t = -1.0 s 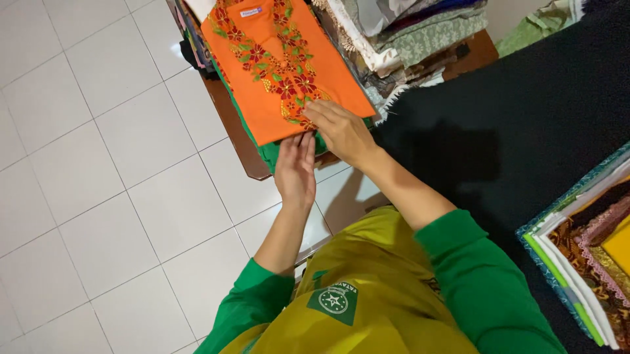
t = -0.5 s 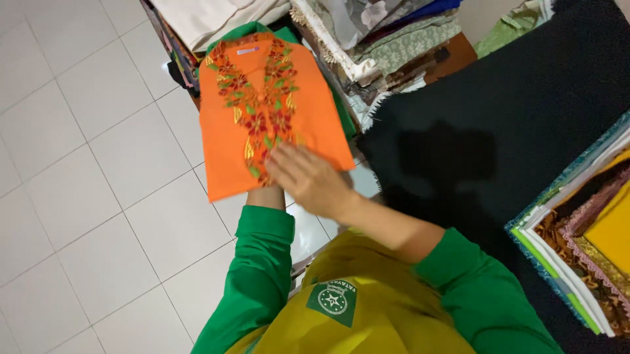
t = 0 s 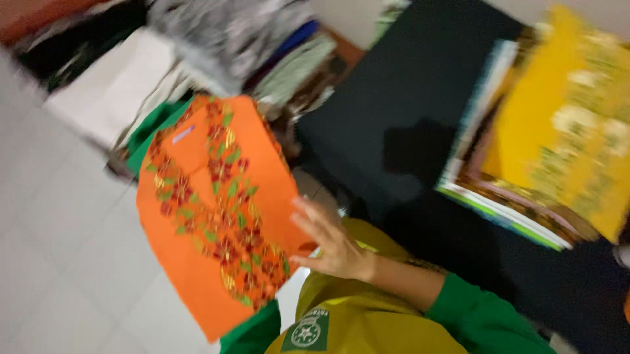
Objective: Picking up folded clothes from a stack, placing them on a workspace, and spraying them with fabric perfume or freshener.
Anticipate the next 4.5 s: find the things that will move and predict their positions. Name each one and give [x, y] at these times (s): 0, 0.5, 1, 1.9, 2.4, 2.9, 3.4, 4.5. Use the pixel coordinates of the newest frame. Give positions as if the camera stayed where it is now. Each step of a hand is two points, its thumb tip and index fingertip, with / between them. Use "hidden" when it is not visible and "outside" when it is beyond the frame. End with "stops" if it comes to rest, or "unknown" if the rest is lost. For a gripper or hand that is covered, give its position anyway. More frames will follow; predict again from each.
orange embroidered folded blouse: [222, 216] [425, 139] [598, 93] [591, 113] [588, 117] [571, 123] stops
left hand: [263, 91]/[277, 77] [428, 84]/[447, 77] [576, 17]/[598, 9] [531, 125]/[551, 99] [517, 135]/[534, 112] [510, 92]/[489, 83] [604, 69]/[613, 36] [577, 114]/[586, 80]
right hand: [291, 260]/[292, 215] [465, 245]/[487, 219] outside outside [629, 207]/outside outside [617, 72]/outside [589, 111]/[616, 85]

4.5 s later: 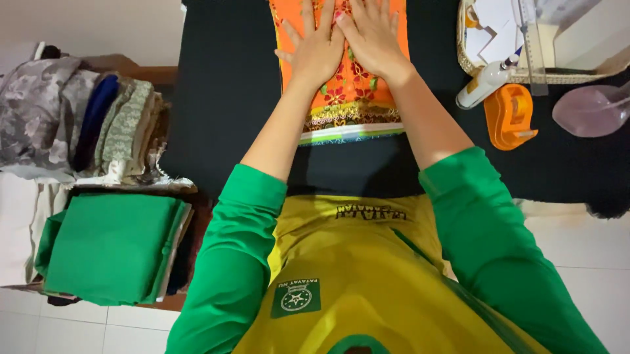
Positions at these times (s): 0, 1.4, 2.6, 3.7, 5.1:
small clear spray bottle: [484, 85] [487, 82] [397, 74] [430, 135] [500, 88]
left hand: [342, 26]/outside [252, 123]/[247, 113] [249, 112]/[242, 105] stops
right hand: [342, 20]/outside [466, 86]/[523, 59] [392, 69]/[396, 33] [415, 135]/[436, 106] [476, 85]/[507, 69]

